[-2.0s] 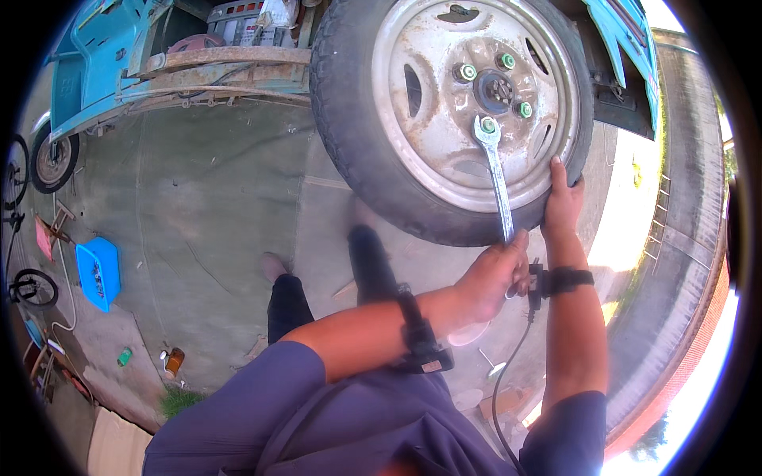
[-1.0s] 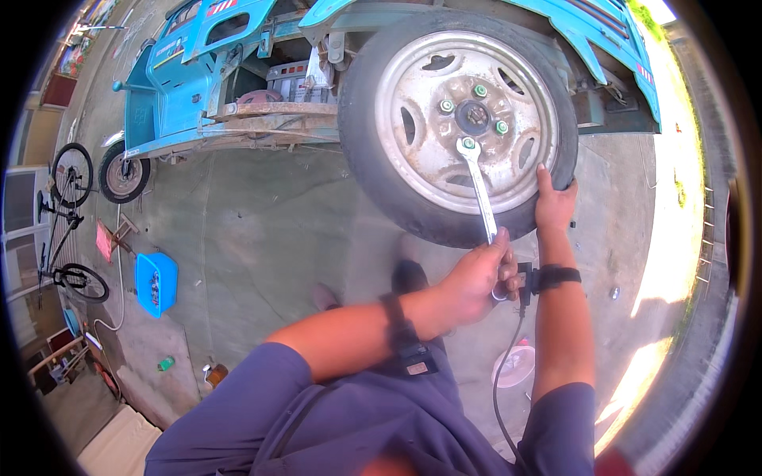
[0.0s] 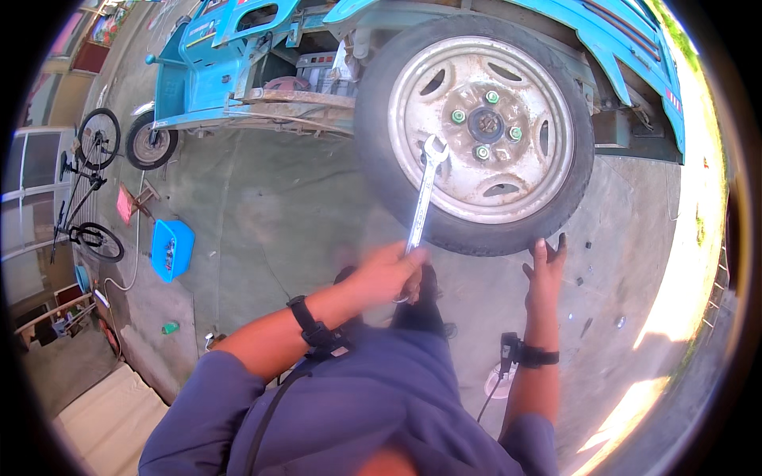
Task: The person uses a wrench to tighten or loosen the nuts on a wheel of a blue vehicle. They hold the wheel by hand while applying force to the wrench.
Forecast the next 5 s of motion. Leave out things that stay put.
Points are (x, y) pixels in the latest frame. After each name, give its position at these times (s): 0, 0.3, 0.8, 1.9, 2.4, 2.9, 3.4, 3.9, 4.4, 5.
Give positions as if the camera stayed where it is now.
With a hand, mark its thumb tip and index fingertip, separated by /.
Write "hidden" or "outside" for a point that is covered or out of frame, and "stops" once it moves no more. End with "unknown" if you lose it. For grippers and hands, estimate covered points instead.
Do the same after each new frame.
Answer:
silver combination wrench: (420, 212) (452, 201) (483, 185) (498, 196) (498, 194) (492, 189) (492, 195) (464, 195) (471, 195) (454, 205)
wheel with silver rim and black tire: (485, 125) (483, 126) (486, 129) (497, 137) (495, 136) (492, 134) (512, 145) (493, 130) stops
green lug nut: (458, 117) (458, 117) (456, 116) (462, 129) (462, 133) (460, 131) (465, 137) (459, 126) stops
left hand: (425, 247)/(427, 266) (459, 225)/(470, 247) (500, 200)/(513, 221) (521, 219)/(534, 239) (525, 215)/(538, 236) (515, 209)/(529, 235) (517, 226)/(518, 257) (474, 216)/(478, 246) (457, 238)/(456, 261) (454, 239)/(457, 248)
right hand: (541, 237)/(560, 236) (528, 216)/(544, 224) (526, 221)/(539, 228) (556, 191)/(563, 205) (562, 187)/(573, 203) (559, 188)/(572, 202) (571, 190)/(577, 192) (560, 189)/(572, 194) (560, 178)/(577, 185) (561, 177)/(577, 183)

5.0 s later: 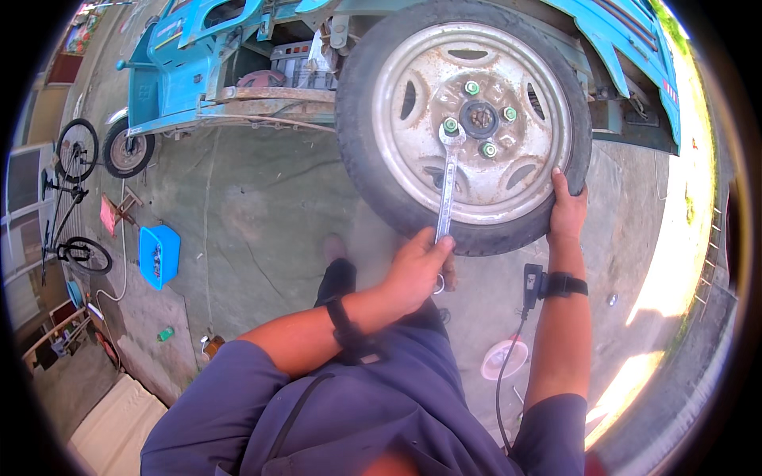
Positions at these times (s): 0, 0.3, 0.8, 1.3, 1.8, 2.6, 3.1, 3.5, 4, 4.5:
silver combination wrench: (446, 202) (436, 198) (449, 200) (461, 208) (451, 205) (451, 232) (471, 218) (484, 214) (488, 216) (399, 158)
wheel with silver rim and black tire: (477, 119) (480, 119) (486, 120) (505, 140) (500, 132) (469, 111) (467, 110) (466, 111) (466, 113) (469, 117)
green lug nut: (489, 150) (489, 150) (489, 150) (489, 150) (489, 150) (489, 150) (477, 149) stops
left hand: (449, 238)/(452, 247) (434, 229)/(439, 240) (449, 221)/(455, 244) (469, 236)/(460, 265) (456, 225)/(450, 257) (446, 262)/(445, 274) (480, 252)/(477, 261) (503, 243)/(502, 249) (508, 245)/(510, 251) (337, 160)/(337, 162)
right hand: (557, 169)/(571, 172) (560, 167)/(574, 170) (542, 181)/(574, 197) (556, 180)/(588, 193) (552, 176)/(587, 189) (561, 186)/(576, 197) (555, 167)/(568, 180) (553, 167)/(571, 181) (554, 167)/(571, 181) (559, 165)/(574, 174)

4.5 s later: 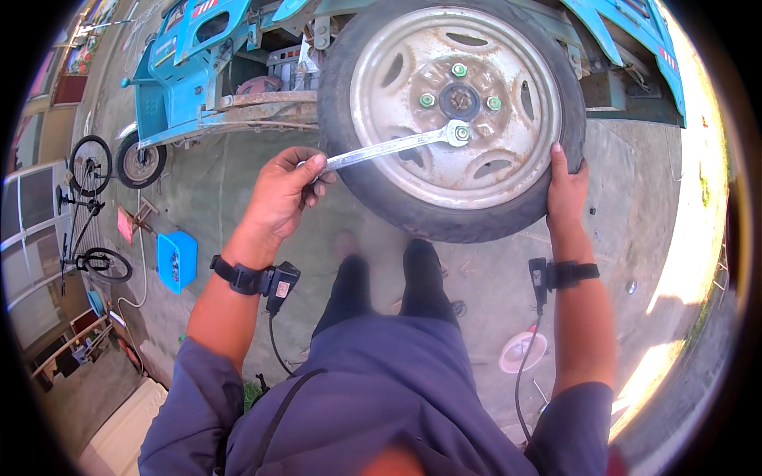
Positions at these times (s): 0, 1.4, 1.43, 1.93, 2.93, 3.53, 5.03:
silver combination wrench: (383, 149) (447, 57) (458, 56) (498, 186) (386, 166) (379, 144) (356, 173)
wheel with silver rim and black tire: (458, 102) (454, 105) (456, 105) (435, 104) (457, 103) stops
left hand: (320, 156)/(323, 158) outside outside (572, 275)/(566, 262) (335, 203)/(332, 182) (289, 128)/(296, 129) (311, 219)/(323, 220)
right hand: (555, 143)/(575, 153) (554, 137)/(579, 147) (554, 136)/(579, 145) (542, 131)/(564, 133) (557, 148)/(577, 159) (553, 154)/(573, 163) (559, 136)/(581, 142)

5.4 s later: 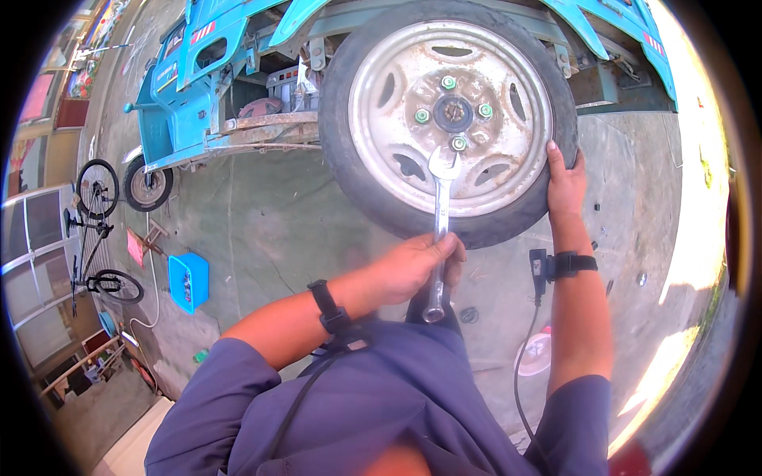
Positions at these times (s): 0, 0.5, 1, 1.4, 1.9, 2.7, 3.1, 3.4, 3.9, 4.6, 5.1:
silver combination wrench: (441, 228) (495, 204) (535, 228) (545, 198) (536, 166) (534, 150) (534, 151) (533, 155) (528, 161) (522, 170) (562, 154)
left hand: (450, 235)/(463, 257) (505, 212)/(524, 217) (392, 138)/(380, 117) (337, 79)/(330, 89) (336, 110)/(326, 117) (337, 111)/(325, 119) (345, 113)/(328, 117) (344, 118)/(328, 119) (340, 117)/(315, 116) (344, 128)/(319, 126) (349, 143)/(322, 144)
right hand: (550, 143)/(572, 145) (512, 265)/(535, 229) (524, 288)/(521, 268) (560, 255)/(557, 233) (581, 192)/(566, 168) (571, 161)/(576, 144) (563, 161)/(583, 151) (562, 166)/(586, 160) (556, 182)/(579, 180) (551, 199)/(574, 204) (607, 175)/(610, 171)

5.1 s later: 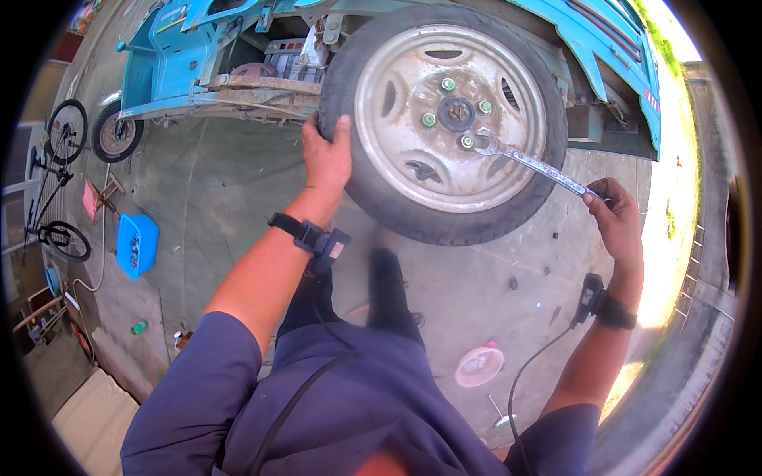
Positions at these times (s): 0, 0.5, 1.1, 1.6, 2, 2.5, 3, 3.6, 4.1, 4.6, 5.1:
silver combination wrench: (548, 171) (516, 219) (504, 202) (498, 197) (492, 200) (492, 204) (473, 209) (471, 208) (486, 210) (488, 233) (459, 205)
wheel with silver rim and black tire: (456, 114) (455, 115) (452, 113) (453, 114) (453, 115) (453, 113) (453, 113) (456, 113) (465, 116) (469, 121) (472, 116)
green lug nut: (467, 142) (467, 142) (467, 142) (465, 144) (465, 144) (462, 144) (455, 141) (456, 143) (477, 151) stops
left hand: (344, 119)/(314, 116) (347, 119)/(316, 116) (343, 119)/(313, 114) (344, 121)/(314, 116) (342, 120)/(312, 116) (335, 164)/(324, 160) (484, 271)/(485, 271) (493, 253)/(490, 273) (510, 245)/(499, 274) (501, 256)/(486, 286) (461, 243)/(452, 279)
right hand: (587, 196)/(590, 194) (538, 275)/(533, 272) (538, 248)/(530, 251) (528, 240)/(520, 241) (522, 244)/(512, 247) (529, 264)/(519, 256) (494, 289)/(490, 271) (536, 156)/(566, 157) (535, 140)/(567, 164) (544, 147)/(576, 174) (540, 150)/(570, 178)

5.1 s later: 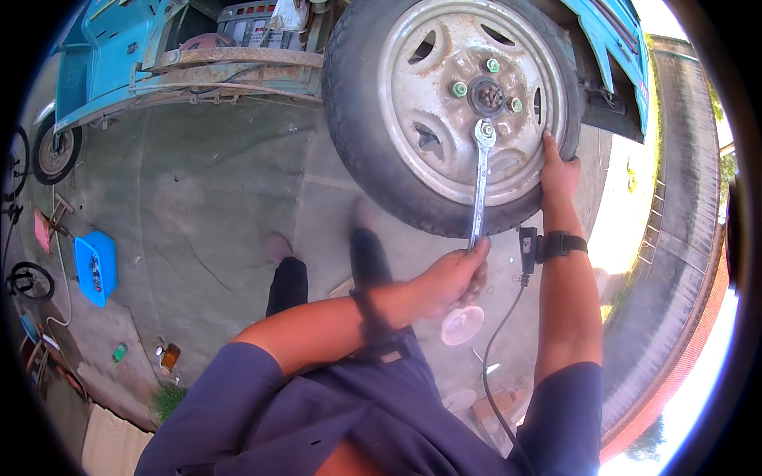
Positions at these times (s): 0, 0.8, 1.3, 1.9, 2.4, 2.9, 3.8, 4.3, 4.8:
silver combination wrench: (480, 196) (457, 208) (465, 212) (466, 193) (471, 197) (487, 195) (479, 200) (485, 210) (501, 226)
left hand: (485, 238)/(477, 274) (443, 259)/(440, 265) (466, 252)/(463, 257) (460, 239)/(464, 248) (457, 226)/(468, 251) (481, 227)/(482, 254) (474, 231)/(471, 259) (471, 221)/(493, 257) (491, 246)/(505, 274)
right hand: (546, 133)/(567, 158) (542, 118)/(568, 138) (542, 117)/(568, 134) (543, 112)/(570, 127) (536, 143)/(573, 150) (531, 159)/(554, 181) (526, 164)/(551, 187) (526, 157)/(555, 175) (530, 149)/(561, 163)

